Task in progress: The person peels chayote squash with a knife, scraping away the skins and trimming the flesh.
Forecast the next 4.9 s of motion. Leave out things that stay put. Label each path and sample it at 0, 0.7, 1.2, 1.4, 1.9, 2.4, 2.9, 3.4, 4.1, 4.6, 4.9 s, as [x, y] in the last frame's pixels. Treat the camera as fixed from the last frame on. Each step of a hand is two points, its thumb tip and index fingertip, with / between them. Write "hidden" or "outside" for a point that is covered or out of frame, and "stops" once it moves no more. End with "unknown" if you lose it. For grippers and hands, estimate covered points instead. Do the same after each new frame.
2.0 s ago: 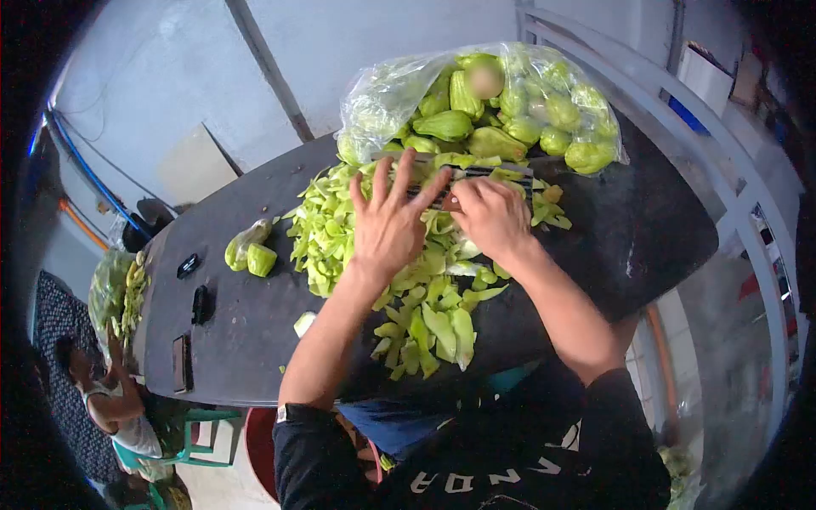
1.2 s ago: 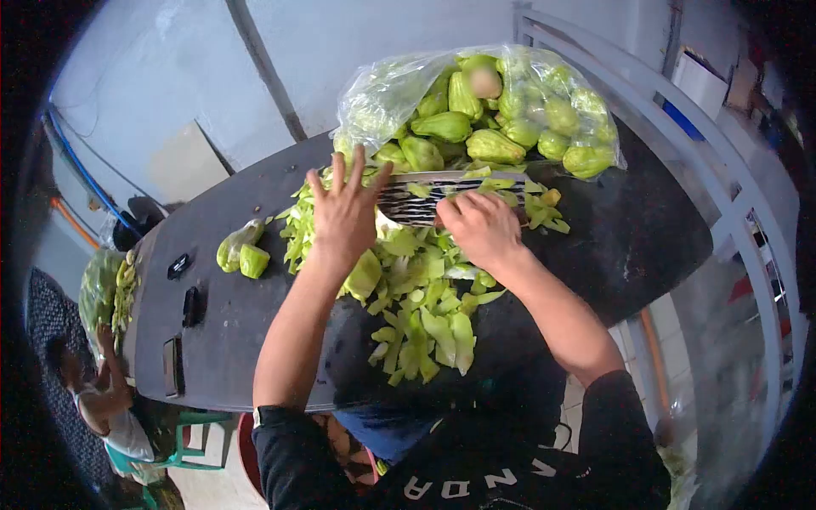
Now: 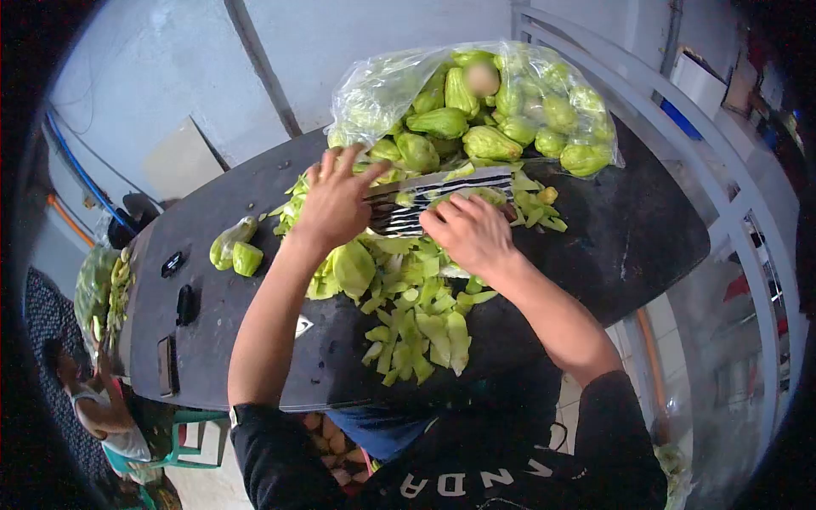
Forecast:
cleaver with wooden handle: [427, 204] [366, 179] [393, 176] [389, 174] [390, 174] [394, 176] [402, 173] [438, 160] [429, 178] [430, 191] [423, 206]
peeled chayote: [353, 269] [350, 252] [350, 173] [351, 171] [349, 170] [360, 177] [370, 177] [396, 159] [392, 169] [406, 163] [391, 185]
left hand: [366, 203]/[385, 165] [368, 232]/[363, 218] [329, 149]/[348, 139] [333, 144]/[352, 137] [331, 143]/[350, 136] [343, 144]/[365, 139] [346, 150]/[374, 142] [363, 146]/[397, 140] [355, 145]/[375, 147] [367, 142]/[395, 158] [347, 135]/[407, 143]
right hand: [437, 226]/[436, 220] [392, 205]/[411, 201] [407, 204]/[425, 206] [405, 205]/[424, 207] [405, 208]/[425, 213] [406, 210]/[424, 211] [406, 205]/[422, 206] [427, 190]/[434, 185] [415, 203]/[422, 189] [422, 202]/[428, 195] [416, 219]/[424, 220]

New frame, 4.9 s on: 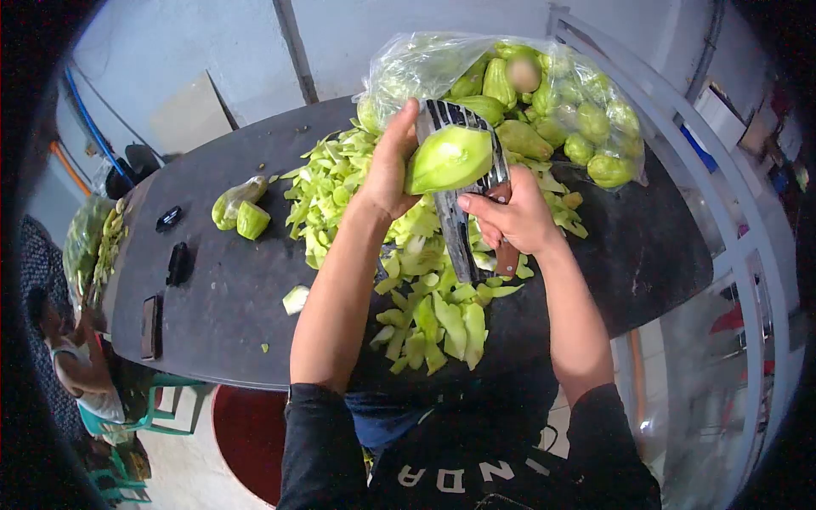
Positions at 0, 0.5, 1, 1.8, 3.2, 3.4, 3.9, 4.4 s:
cleaver with wooden handle: [469, 189] [451, 201] [492, 183] [474, 175] [467, 179] [466, 174] [467, 174] [474, 167]
peeled chayote: [449, 159] [454, 168] [399, 146] [405, 115] [389, 118] [389, 116] [407, 118] [431, 127]
left hand: [403, 99]/[458, 121] [420, 119]/[458, 132] [359, 128]/[390, 121] [376, 111]/[402, 95] [355, 95]/[386, 89] [354, 92]/[384, 85] [380, 93]/[409, 87] [401, 98]/[440, 98]
right hand: [461, 201]/[468, 203] [440, 202]/[447, 202] [504, 153]/[510, 161] [489, 164]/[490, 184] [482, 170]/[488, 193] [485, 170]/[493, 192] [481, 166]/[487, 192] [487, 163]/[492, 191]

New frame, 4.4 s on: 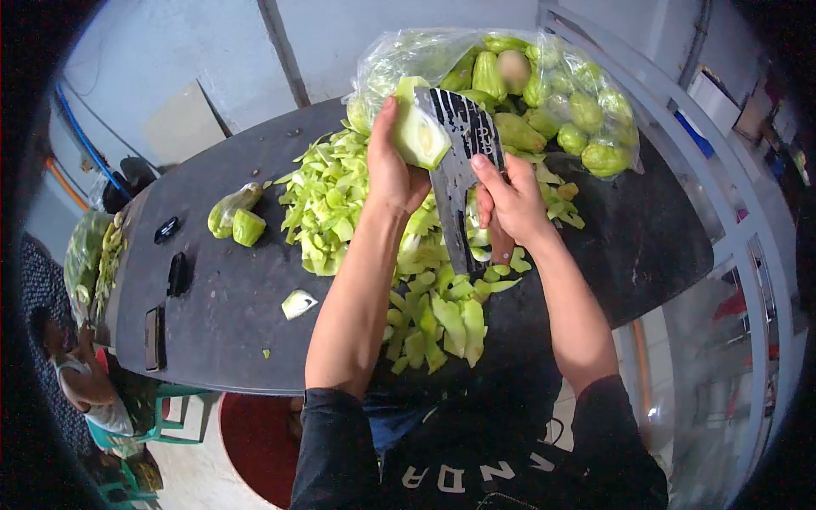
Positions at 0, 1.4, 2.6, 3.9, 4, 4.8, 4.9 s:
cleaver with wooden handle: [464, 163] [413, 168] [469, 143] [479, 157] [474, 157] [485, 151] [487, 152]
peeled chayote: [418, 125] [381, 124] [410, 116] [409, 119] [413, 120] [416, 114] [419, 115]
left hand: [386, 98]/[426, 95] [328, 116]/[365, 94] [420, 135]/[421, 90] [378, 97]/[408, 83] stops
right hand: [477, 158]/[484, 186] [447, 209]/[454, 203] [484, 177]/[486, 168] [492, 158]/[500, 180] [487, 160]/[498, 183] [495, 155]/[503, 178] [495, 155]/[502, 178]

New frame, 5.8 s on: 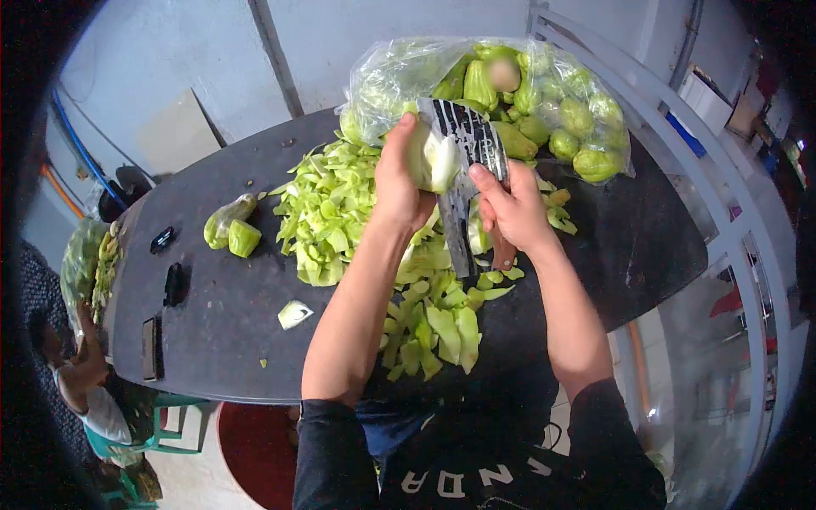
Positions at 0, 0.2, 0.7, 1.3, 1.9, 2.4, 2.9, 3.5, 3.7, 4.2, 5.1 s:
cleaver with wooden handle: [469, 168] [467, 172] [515, 134] [548, 119] [529, 117] [546, 135] [532, 141] [421, 195] [411, 201] [424, 215] [433, 214]
peeled chayote: [431, 156] [421, 148] [371, 157] [221, 388] hidden hidden hidden hidden hidden hidden hidden
peeled chayote half: hidden hidden [452, 182] [452, 182] [452, 182] [469, 174] [440, 176] [359, 176] [354, 187] [360, 196] [392, 211]
left hand: [405, 114]/[431, 117] [423, 125]/[420, 126] [345, 131]/[382, 119] [217, 405]/[233, 353] [330, 426]/[327, 427] [473, 186]/[457, 163] [454, 181]/[437, 160] [327, 162]/[361, 146] [321, 175]/[355, 160] [327, 175]/[362, 164] [365, 188]/[401, 177]
right hand: [472, 169]/[479, 188] [464, 175]/[467, 190] [510, 151]/[517, 160] [546, 135]/[551, 144] [537, 133]/[545, 142] [553, 157]/[561, 166] [540, 163]/[552, 173] [425, 188]/[437, 197] [420, 200]/[428, 209] [433, 213]/[449, 228] [439, 211]/[449, 228]

